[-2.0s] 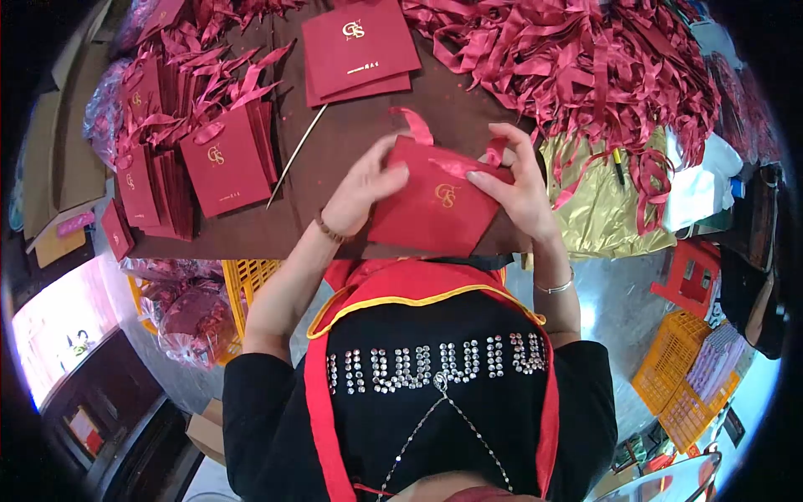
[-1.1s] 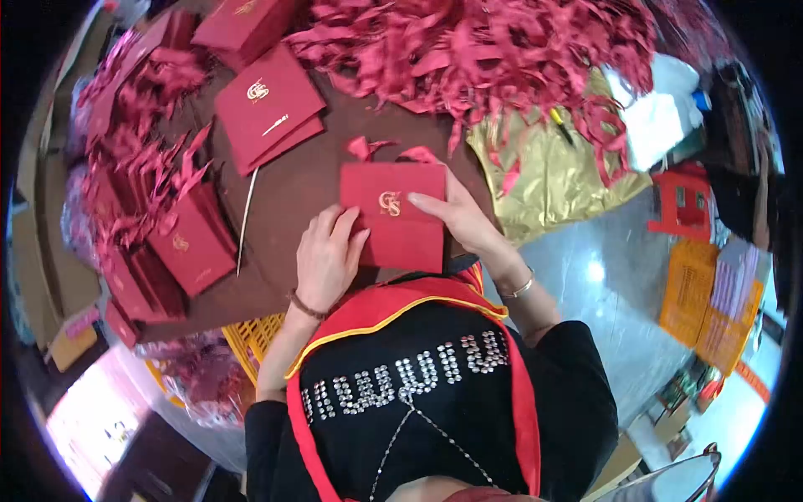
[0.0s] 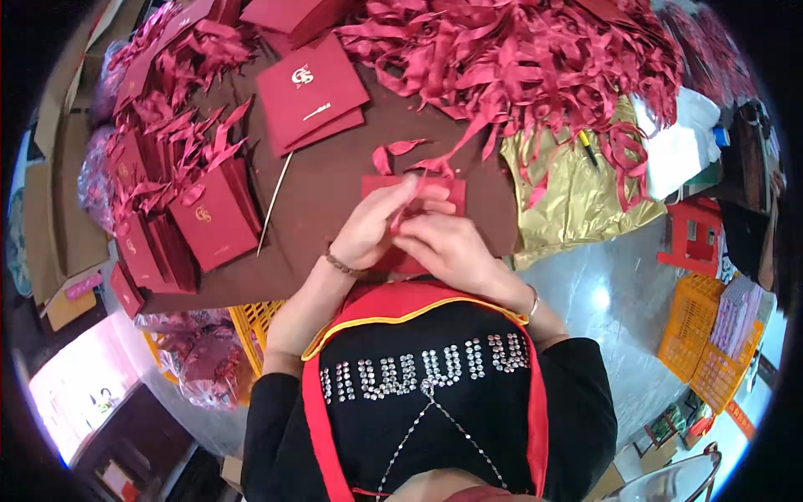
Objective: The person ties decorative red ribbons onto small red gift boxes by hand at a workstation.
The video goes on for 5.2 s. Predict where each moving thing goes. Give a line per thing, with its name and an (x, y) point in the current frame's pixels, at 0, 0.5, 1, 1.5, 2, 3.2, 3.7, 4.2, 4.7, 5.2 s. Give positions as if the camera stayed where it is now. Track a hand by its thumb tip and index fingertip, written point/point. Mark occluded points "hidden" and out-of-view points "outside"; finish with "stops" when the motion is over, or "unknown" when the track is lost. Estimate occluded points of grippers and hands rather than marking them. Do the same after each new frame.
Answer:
red paper gift bag with gold logo: (413, 220) (413, 220) (406, 226) (408, 230) (413, 230) (415, 231) (412, 231) (415, 231) (420, 231) (422, 233)
red satin ribbon: (433, 169) (331, 219) (326, 259) (349, 275) (345, 277) (321, 248) (338, 290) (320, 251) (326, 241) (327, 241)
left hand: (413, 181)/(443, 189) (256, 144)/(273, 130) (317, 182)/(321, 172) (359, 211)/(362, 199) (359, 210)/(359, 201) (381, 196)/(374, 199) (368, 195)/(362, 196) (383, 200)/(377, 202) (387, 212)/(384, 209) (385, 209)/(385, 207)
right hand: (401, 245)/(402, 232) (391, 283)/(393, 274) (404, 185)/(400, 173) (398, 197)/(398, 183) (402, 188)/(394, 186) (403, 201)/(389, 193) (403, 203)/(389, 194) (404, 203)/(389, 193) (407, 204)/(397, 190) (407, 201)/(398, 188)

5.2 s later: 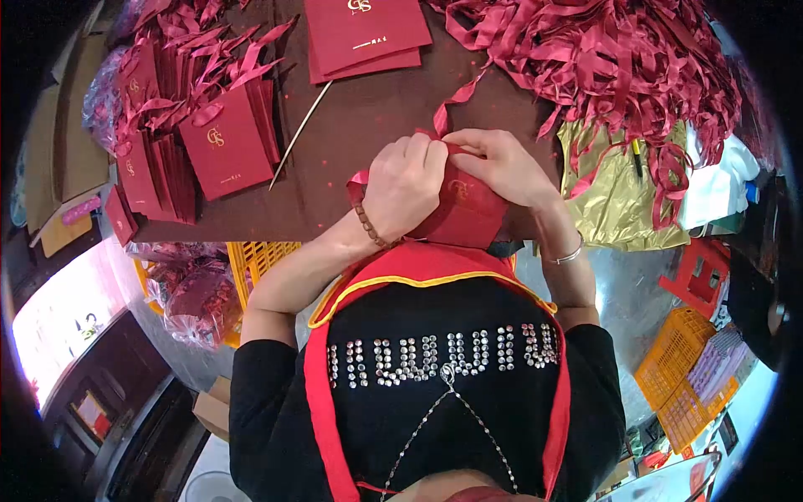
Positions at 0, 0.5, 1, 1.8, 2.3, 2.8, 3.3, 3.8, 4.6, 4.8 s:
red paper gift bag with gold logo: (460, 197) (447, 198) (441, 201) (436, 192) (447, 183) (448, 186) (446, 188) stops
red satin ribbon: (358, 186) (409, 165) (375, 191) (407, 177) (415, 160) (396, 153) (396, 149) (406, 128) (434, 128) (419, 130)
left hand: (430, 163)/(432, 160) (429, 129)/(428, 132) (417, 161)/(419, 159) (429, 66)/(425, 70) (398, 179)/(395, 141) (320, 173)/(325, 155) (288, 167)/(314, 145) (415, 173)/(427, 157) (413, 186)/(443, 150) (409, 169)/(435, 148)
right hand: (455, 160)/(446, 144) (450, 164)/(443, 146) (445, 177)/(442, 160) (438, 168)/(426, 150) (451, 148)/(445, 129) (451, 149)/(448, 129) (499, 167)/(494, 146) (487, 181)/(490, 150) (487, 177)/(496, 158) (484, 179)/(494, 159)

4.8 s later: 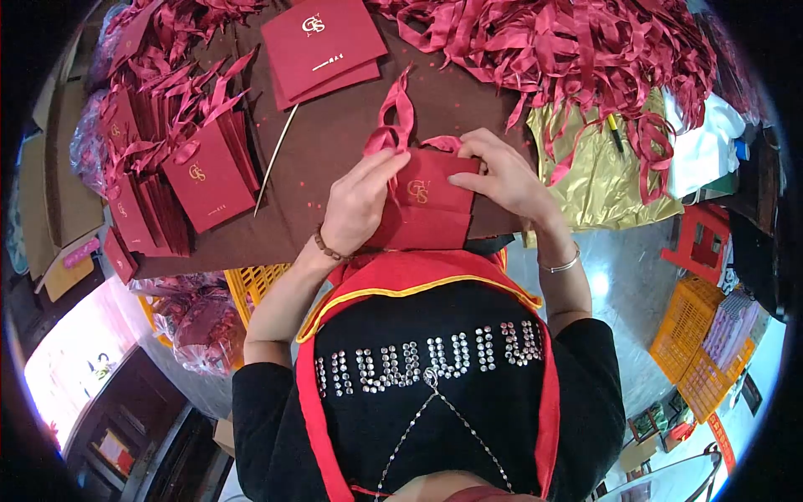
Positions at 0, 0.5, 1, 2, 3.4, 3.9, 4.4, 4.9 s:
red paper gift bag with gold logo: (420, 200) (416, 197) (420, 200) (431, 199) (434, 201) (436, 201) (435, 200) (436, 210)
red satin ribbon: (383, 141) (379, 182) (383, 174) (402, 160) (400, 151) (400, 149) (391, 165) (403, 131)
left hand: (378, 180)/(401, 156) (409, 258)/(429, 245) (421, 187)/(426, 180) (436, 186)/(436, 175) (448, 174)/(441, 176) (444, 173)/(437, 175) (450, 181)/(445, 185) (448, 168)/(443, 165)
right hand: (455, 179)/(464, 158) (453, 179)/(453, 161) (451, 179)/(449, 170) (457, 177)/(456, 170) (465, 178)/(454, 168) (462, 177)/(451, 169) (462, 182)/(456, 176) (463, 187)/(456, 175)

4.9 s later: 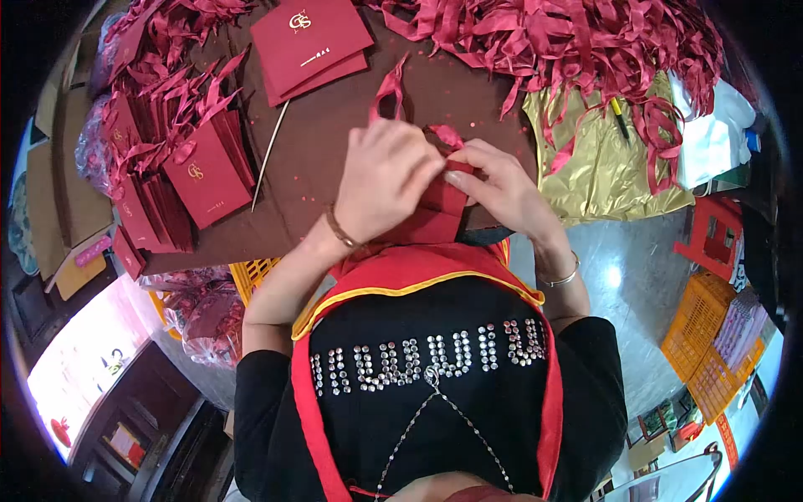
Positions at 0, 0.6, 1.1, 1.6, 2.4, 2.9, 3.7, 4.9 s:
red paper gift bag with gold logo: (424, 201) (404, 199) (401, 198) (391, 190) (195, 145) (185, 187) stops
red satin ribbon: (386, 120) (391, 213) (395, 188) (403, 160) (197, 96) (170, 158) stops
red paper gift bag with gold logo: (310, 39) (310, 39) (310, 39) (310, 39) (310, 39) (310, 39) (326, 32) (401, 104)
left hand: (434, 157)/(428, 154) (429, 164)/(421, 173) (441, 77)/(435, 87) (434, 34)/(437, 19) (172, 205)/(147, 184) (229, 166)/(202, 155) (295, 72)/(252, 50) (389, 171)/(397, 145)
right hand: (452, 176)/(446, 164) (446, 179)/(448, 166) (440, 185)/(438, 178) (435, 181)/(434, 179) (436, 133)/(428, 114) (408, 165)/(397, 156) (414, 177)/(406, 165) (586, 28)/(598, 20)

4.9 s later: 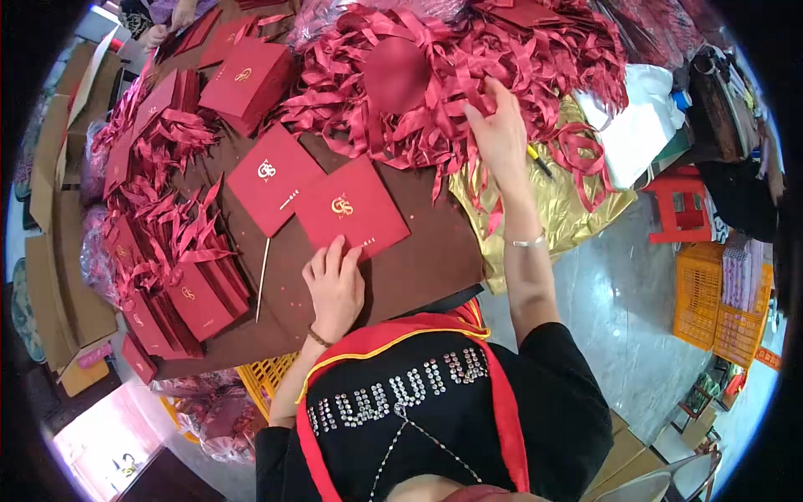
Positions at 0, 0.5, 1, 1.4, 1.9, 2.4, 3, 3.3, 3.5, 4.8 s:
red paper gift bag with gold logo: (353, 213) (350, 218) (350, 218) (350, 221) (373, 275) (368, 280) (368, 280) (367, 279) (368, 280) (362, 288)
red satin ribbon: (479, 107) (416, 238) (331, 276) (304, 265) (244, 319) (315, 350) hidden hidden hidden (318, 280)
left hand: (355, 271)/(355, 249) (348, 235)/(362, 221) (286, 257)/(291, 236) (280, 259)/(276, 246) (197, 280)/(195, 262) (322, 268)/(321, 261) (324, 265)/(322, 262) (323, 265)/(321, 262) (322, 264)/(320, 262) (318, 258)/(313, 257)
right hand: (476, 102)/(486, 89) (363, 276)/(361, 265) (324, 289)/(323, 285) (322, 192)/(316, 181) (350, 247)/(348, 234) (346, 252)/(344, 240) (344, 256)/(339, 245) (344, 257)/(338, 245) (344, 258)/(338, 247) (341, 267)/(332, 254)

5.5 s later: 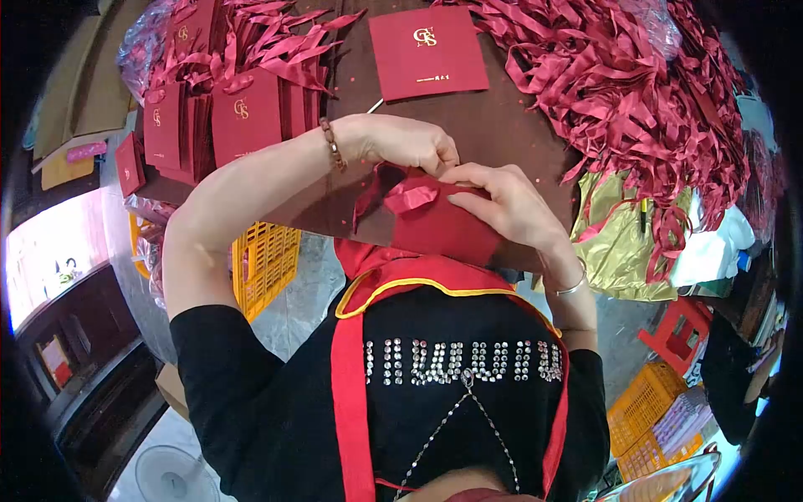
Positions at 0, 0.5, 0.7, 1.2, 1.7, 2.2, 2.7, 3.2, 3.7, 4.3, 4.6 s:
red paper gift bag with gold logo: (448, 220) (447, 213) (448, 210) (462, 207) (455, 209) (456, 211) (456, 213) (456, 211) (466, 211) stops
red satin ribbon: (399, 195) (413, 187) (419, 183) (424, 175) (422, 162) (469, 145) (468, 149) (417, 167) stops
left hand: (432, 180)/(434, 184) (455, 104)/(459, 116) (446, 100)/(452, 102) (358, 208)/(382, 188) (391, 148)/(389, 137) (474, 159)/(464, 163) (470, 169)/(468, 166) (474, 201)/(480, 184) (487, 193)/(490, 183) stops
right hand: (458, 202)/(448, 179) (452, 193)/(443, 172) (456, 188)/(447, 165) (495, 193)/(502, 166) (482, 191)/(484, 163) (511, 182)/(503, 174) (499, 199)/(499, 182) (497, 204)/(494, 191) stops

